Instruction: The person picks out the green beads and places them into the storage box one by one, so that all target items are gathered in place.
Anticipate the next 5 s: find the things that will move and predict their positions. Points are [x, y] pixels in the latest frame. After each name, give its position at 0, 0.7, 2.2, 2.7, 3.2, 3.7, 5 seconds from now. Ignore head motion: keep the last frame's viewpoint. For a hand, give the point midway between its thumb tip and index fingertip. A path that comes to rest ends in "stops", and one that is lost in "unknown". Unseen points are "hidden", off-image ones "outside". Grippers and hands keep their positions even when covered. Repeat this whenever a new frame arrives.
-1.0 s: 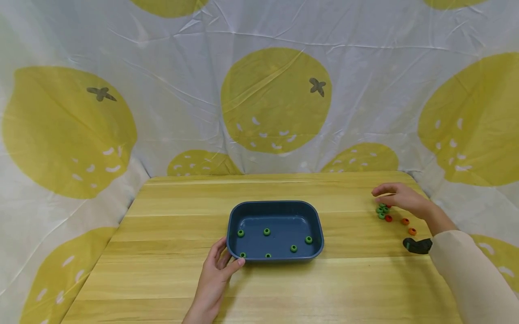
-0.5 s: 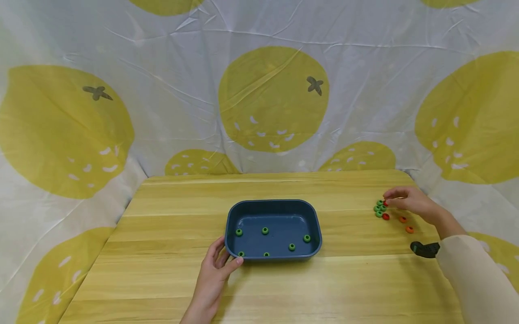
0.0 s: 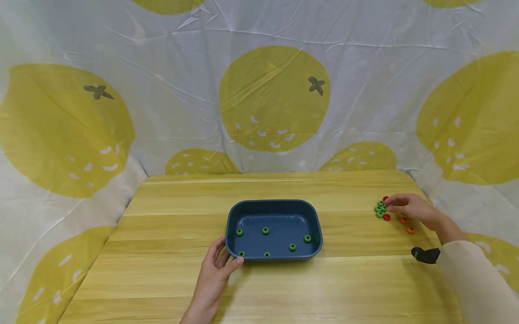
green bead: [384, 209] [383, 209] [380, 200] [367, 198] [351, 196] [341, 195] [303, 194]
right hand: [381, 206] [379, 211] [377, 201] [363, 200] [347, 199] [336, 198] [299, 198]

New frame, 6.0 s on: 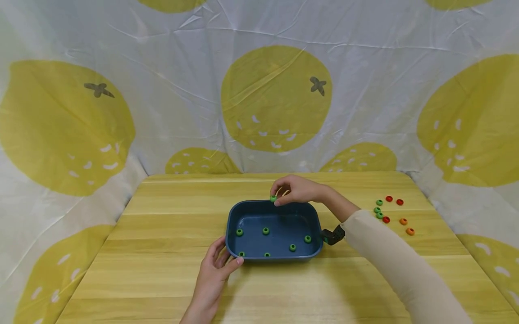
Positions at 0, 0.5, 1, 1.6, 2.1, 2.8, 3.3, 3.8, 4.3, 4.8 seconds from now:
green bead: [273, 199] [258, 201] [249, 219] stops
right hand: [268, 202] [253, 205] [248, 204] [261, 201] [278, 198] [310, 194] [337, 190] [357, 188] [372, 194] [378, 200]

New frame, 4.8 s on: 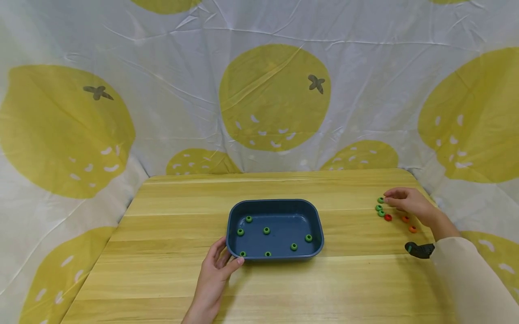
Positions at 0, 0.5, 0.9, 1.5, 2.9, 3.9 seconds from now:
green bead: [380, 200] [380, 200] [380, 200] [382, 203] [367, 193] [336, 198]
right hand: [379, 198] [378, 200] [375, 202] [376, 205] [364, 195] [333, 201]

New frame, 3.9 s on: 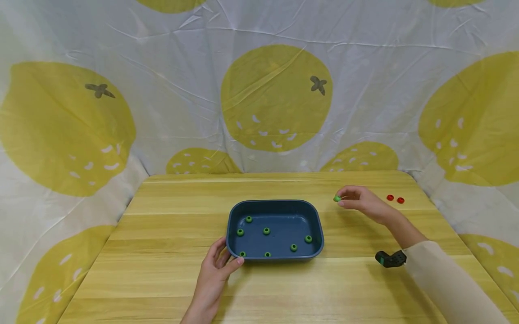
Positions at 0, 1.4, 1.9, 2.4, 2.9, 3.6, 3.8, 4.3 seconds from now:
green bead: [337, 199] [288, 198] [270, 199] [260, 203] [307, 232] stops
right hand: [333, 202] [283, 201] [265, 202] [255, 205] [260, 202] [286, 197] [293, 194] [313, 191]

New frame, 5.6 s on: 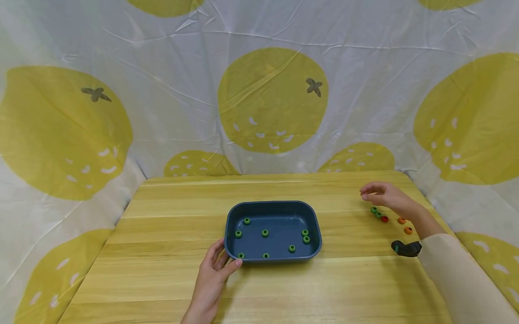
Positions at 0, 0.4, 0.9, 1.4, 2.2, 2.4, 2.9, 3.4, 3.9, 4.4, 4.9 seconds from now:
green bead: [378, 214] [378, 214] [378, 214] [377, 214] [381, 211] [381, 209] [374, 204] [361, 201] [345, 199] [327, 198] [311, 196]
right hand: [358, 194] [371, 199] [373, 211] [372, 215] [375, 213] [375, 212] [369, 207] [355, 204] [340, 202] [323, 202] [306, 200]

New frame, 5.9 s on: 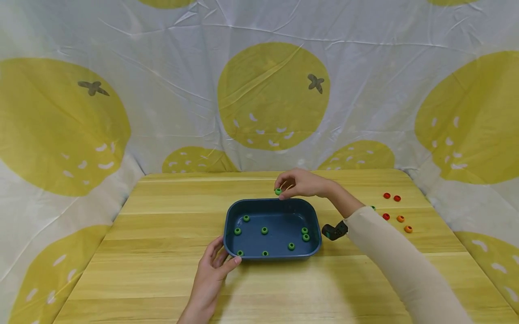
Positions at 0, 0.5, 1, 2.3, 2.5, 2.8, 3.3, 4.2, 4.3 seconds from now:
green bead: [278, 191] [259, 193] [247, 202] [293, 244] stops
right hand: [272, 196] [254, 198] [241, 205] [290, 197] [306, 197] [328, 198] [347, 195] [367, 206] [367, 207]

